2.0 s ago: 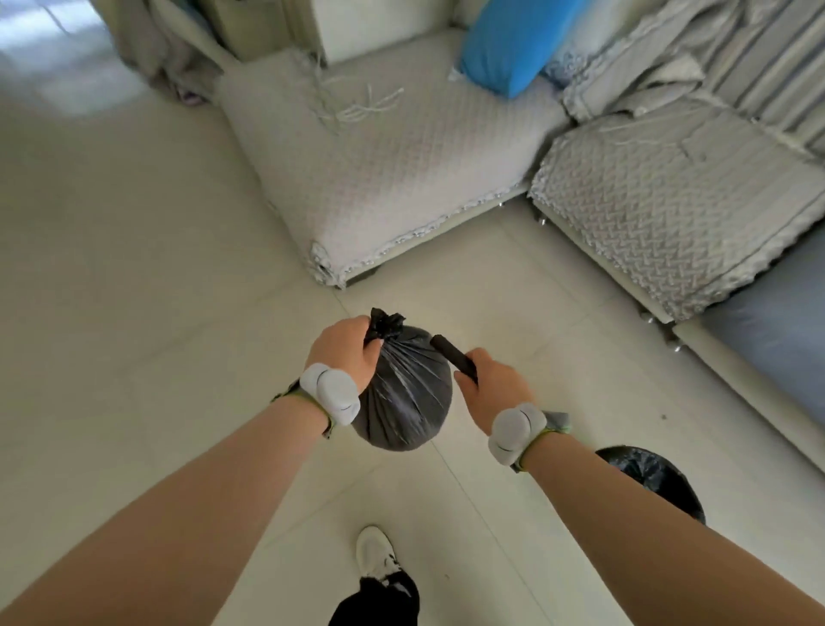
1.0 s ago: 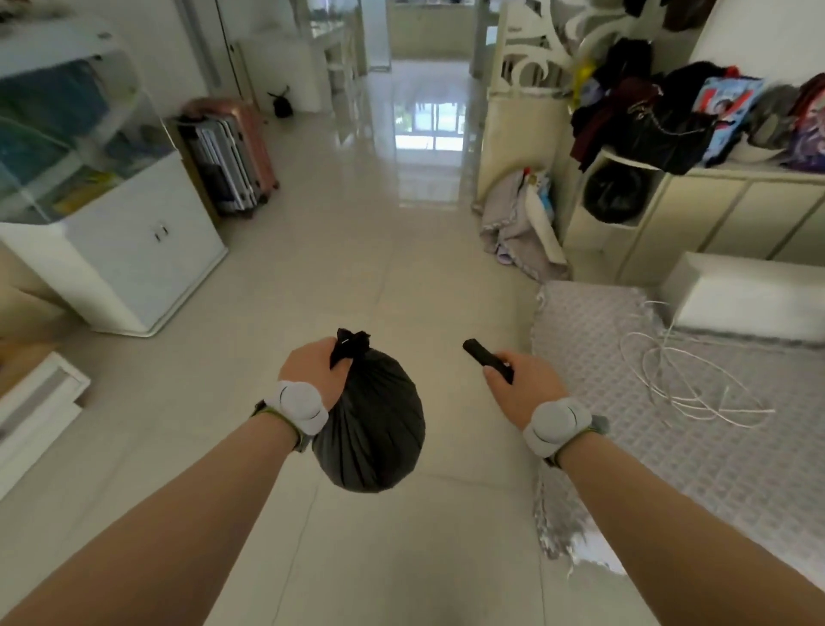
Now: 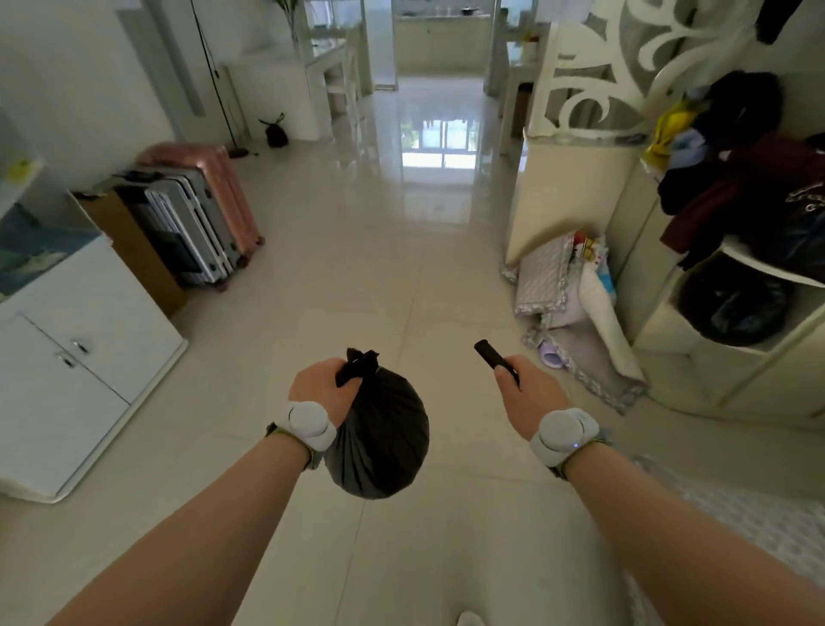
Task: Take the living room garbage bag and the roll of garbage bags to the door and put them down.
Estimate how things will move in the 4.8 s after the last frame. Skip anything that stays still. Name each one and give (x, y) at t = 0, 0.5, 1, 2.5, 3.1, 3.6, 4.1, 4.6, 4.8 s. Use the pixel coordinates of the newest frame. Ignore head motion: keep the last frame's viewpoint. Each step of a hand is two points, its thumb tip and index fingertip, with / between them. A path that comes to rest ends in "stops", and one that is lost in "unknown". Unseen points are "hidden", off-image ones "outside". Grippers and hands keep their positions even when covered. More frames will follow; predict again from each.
knotted full black garbage bag: (379, 430) (396, 278) (408, 196) (464, 122) (497, 117) (538, 126) (558, 149) (570, 179) (567, 185)
roll of black garbage bags: (500, 365) (462, 211) (462, 148) (487, 97) (515, 98) (547, 110) (563, 131) (565, 156) (565, 160)
left hand: (358, 372)/(350, 388) (389, 214)/(387, 221) (403, 149)/(400, 157) (463, 92)/(460, 95) (505, 91)/(501, 93) (542, 102)/(539, 104) (567, 125)/(566, 129) (575, 155)/(574, 161) (572, 161)/(574, 166)
right hand: (499, 365)/(499, 371) (459, 209)/(460, 215) (459, 147)/(459, 152) (485, 95)/(487, 99) (512, 96)/(514, 100) (545, 107)/(547, 112) (561, 129)/(564, 133) (564, 154)/(566, 157) (564, 158)/(566, 162)

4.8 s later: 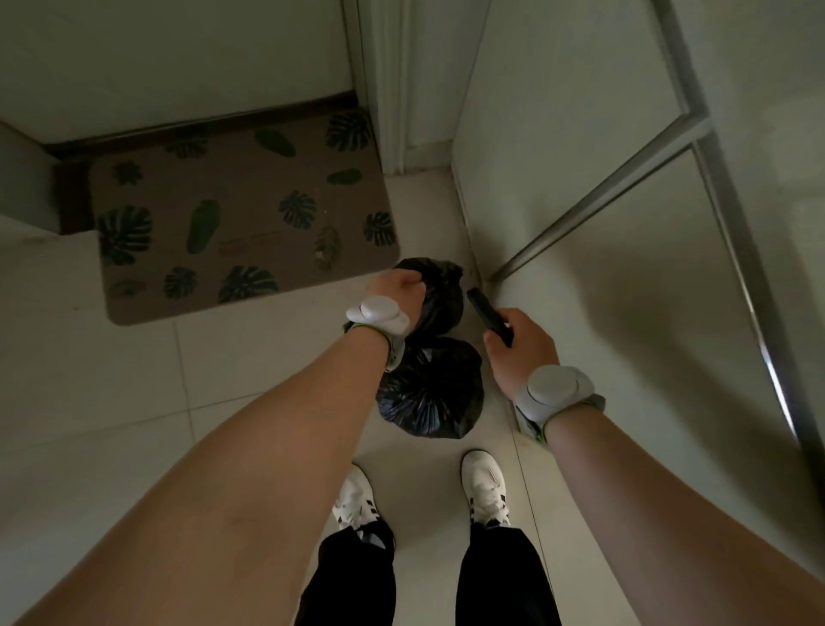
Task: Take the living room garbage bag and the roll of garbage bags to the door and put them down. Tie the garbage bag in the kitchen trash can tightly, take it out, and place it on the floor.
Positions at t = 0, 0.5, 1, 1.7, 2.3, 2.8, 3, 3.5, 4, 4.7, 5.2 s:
knotted full black garbage bag: (433, 297) (420, 306) (420, 306) hidden hidden hidden hidden hidden hidden hidden hidden
roll of black garbage bags: (494, 320) (483, 297) hidden hidden hidden hidden hidden hidden hidden hidden hidden
left hand: (420, 287)/(419, 279) (392, 265)/(393, 255) unknown
right hand: (490, 327)/(488, 312) (474, 304)/(469, 288) unknown

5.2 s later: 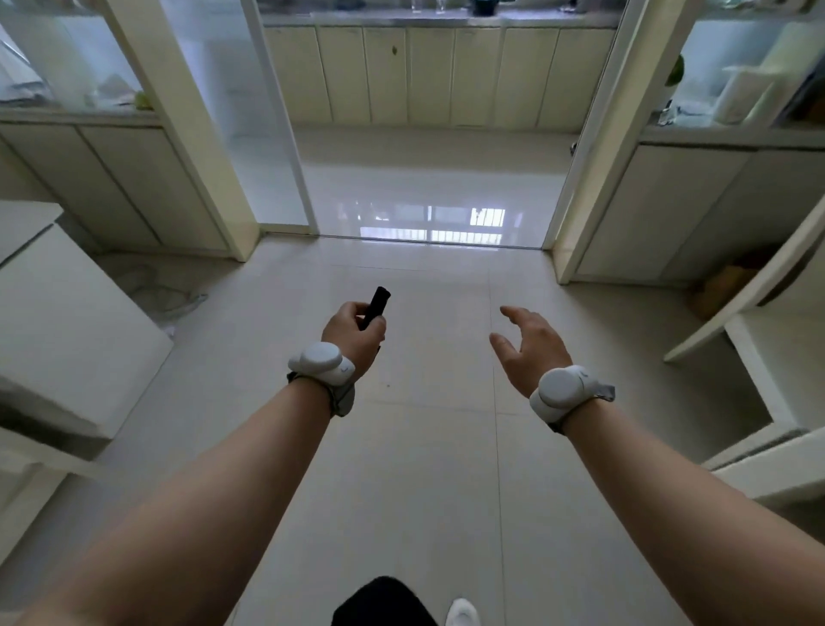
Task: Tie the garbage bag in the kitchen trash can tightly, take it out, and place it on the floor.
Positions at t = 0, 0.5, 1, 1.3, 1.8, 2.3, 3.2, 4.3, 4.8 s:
roll of black garbage bags: (370, 321) (379, 164) (430, 103) (438, 76) (458, 39) (495, 23) (537, 21) (555, 120) (541, 159)
left hand: (379, 316)/(376, 310) (385, 168)/(385, 169) (433, 110)/(433, 112) (442, 82)/(441, 85) (460, 50)/(461, 49) (496, 34)/(497, 35) (536, 30)/(537, 32) (553, 125)/(554, 126) (540, 163)/(540, 164)
right hand: (492, 334)/(502, 306) (459, 185)/(469, 171) (491, 117)/(500, 109) (495, 85)/(502, 78) (499, 62)/(506, 59) (529, 43)/(536, 41) (558, 42)/(566, 42) (560, 129)/(566, 132) (549, 159)/(555, 159)

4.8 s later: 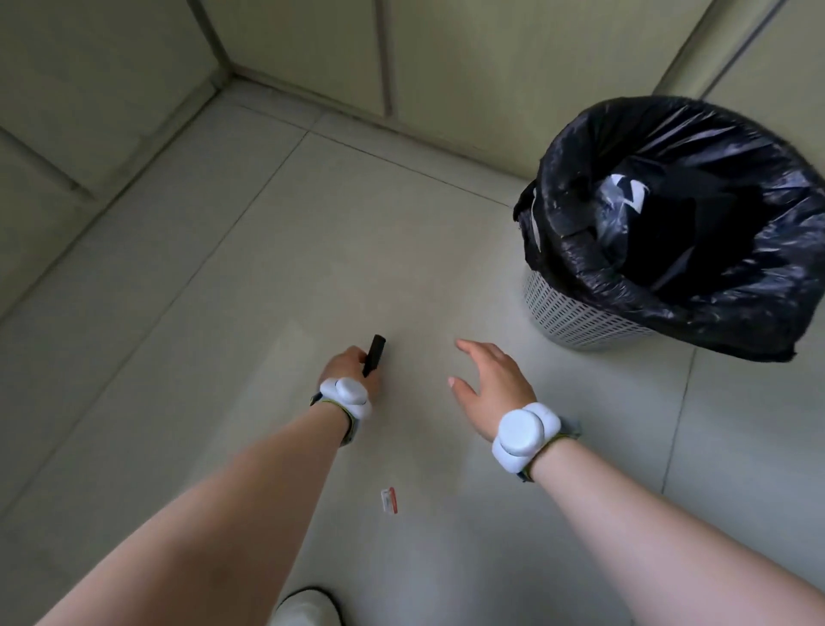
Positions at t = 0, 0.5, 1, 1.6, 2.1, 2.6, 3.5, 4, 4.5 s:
roll of black garbage bags: (370, 365) (378, 392) stops
black garbage bag with handles: (673, 230) (673, 230) (663, 251) (660, 309) (678, 318) (691, 329) (686, 339) (763, 347) (819, 367)
left hand: (373, 368)/(364, 363) (465, 236)/(454, 247) (559, 240)/(558, 238) (584, 273)/(580, 322) (575, 310)/(549, 334) (568, 292)/(581, 314) (547, 219)/(560, 253) outside outside
right hand: (451, 374)/(456, 336) (494, 329)/(494, 290) (791, 303)/(781, 273) (788, 398)/(761, 385) outside outside outside outside outside

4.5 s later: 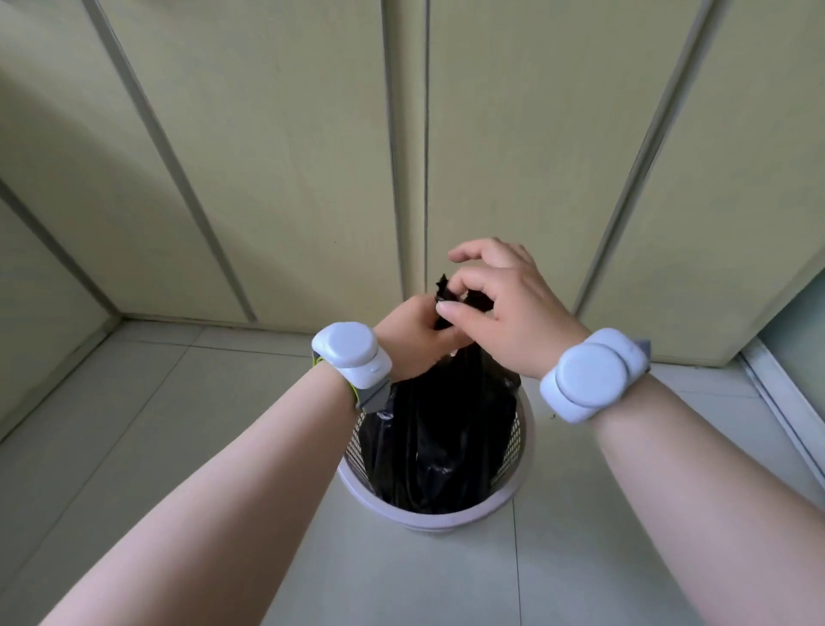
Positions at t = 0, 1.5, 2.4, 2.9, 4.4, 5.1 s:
black garbage bag with handles: (442, 419) (434, 428) (431, 442) (433, 439) (435, 448) (437, 452)
left hand: (478, 326)/(463, 338) (438, 326)/(448, 350) (353, 361)/(349, 391) (363, 322)/(370, 346) (445, 371)/(440, 374) (459, 372)/(452, 389)
right hand: (441, 303)/(449, 307) (447, 325)/(452, 348) (502, 340)/(511, 356) (497, 305)/(497, 298) (430, 344)/(442, 354) (433, 296)/(423, 332)

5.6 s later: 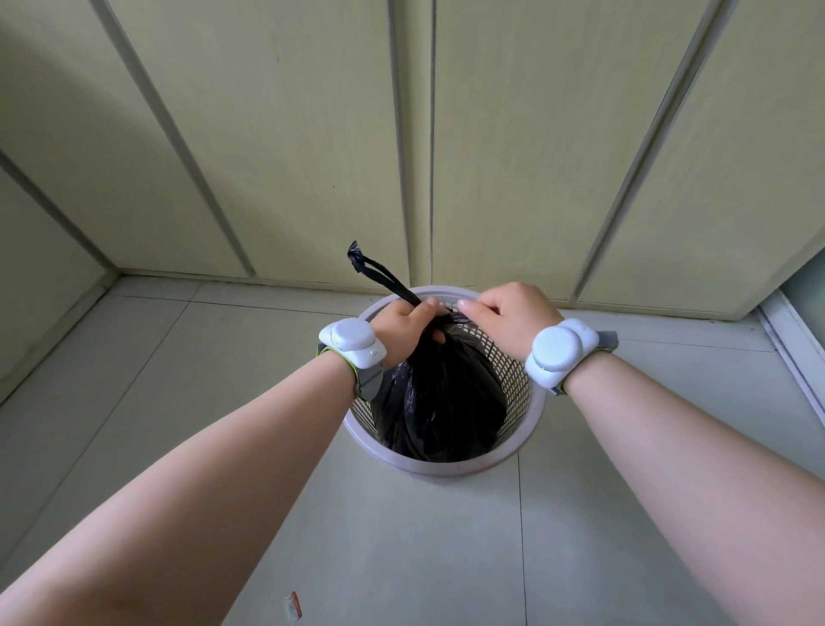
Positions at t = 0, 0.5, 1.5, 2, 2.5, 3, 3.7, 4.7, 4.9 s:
left hand: (435, 293)/(450, 323) (433, 297)/(445, 320) (427, 320)/(421, 315) (428, 320)/(435, 317) (421, 320)/(404, 334) (398, 332)/(386, 351) (437, 328)/(446, 316) (423, 299)/(431, 321) (423, 302)/(431, 327)
right hand: (462, 300)/(491, 328) (438, 330)/(444, 315) (446, 327)/(425, 326) (449, 324)/(441, 326) (449, 322)/(448, 323) (471, 338)/(473, 346) (477, 293)/(500, 321) (450, 323)/(452, 326) (439, 333)/(443, 319)

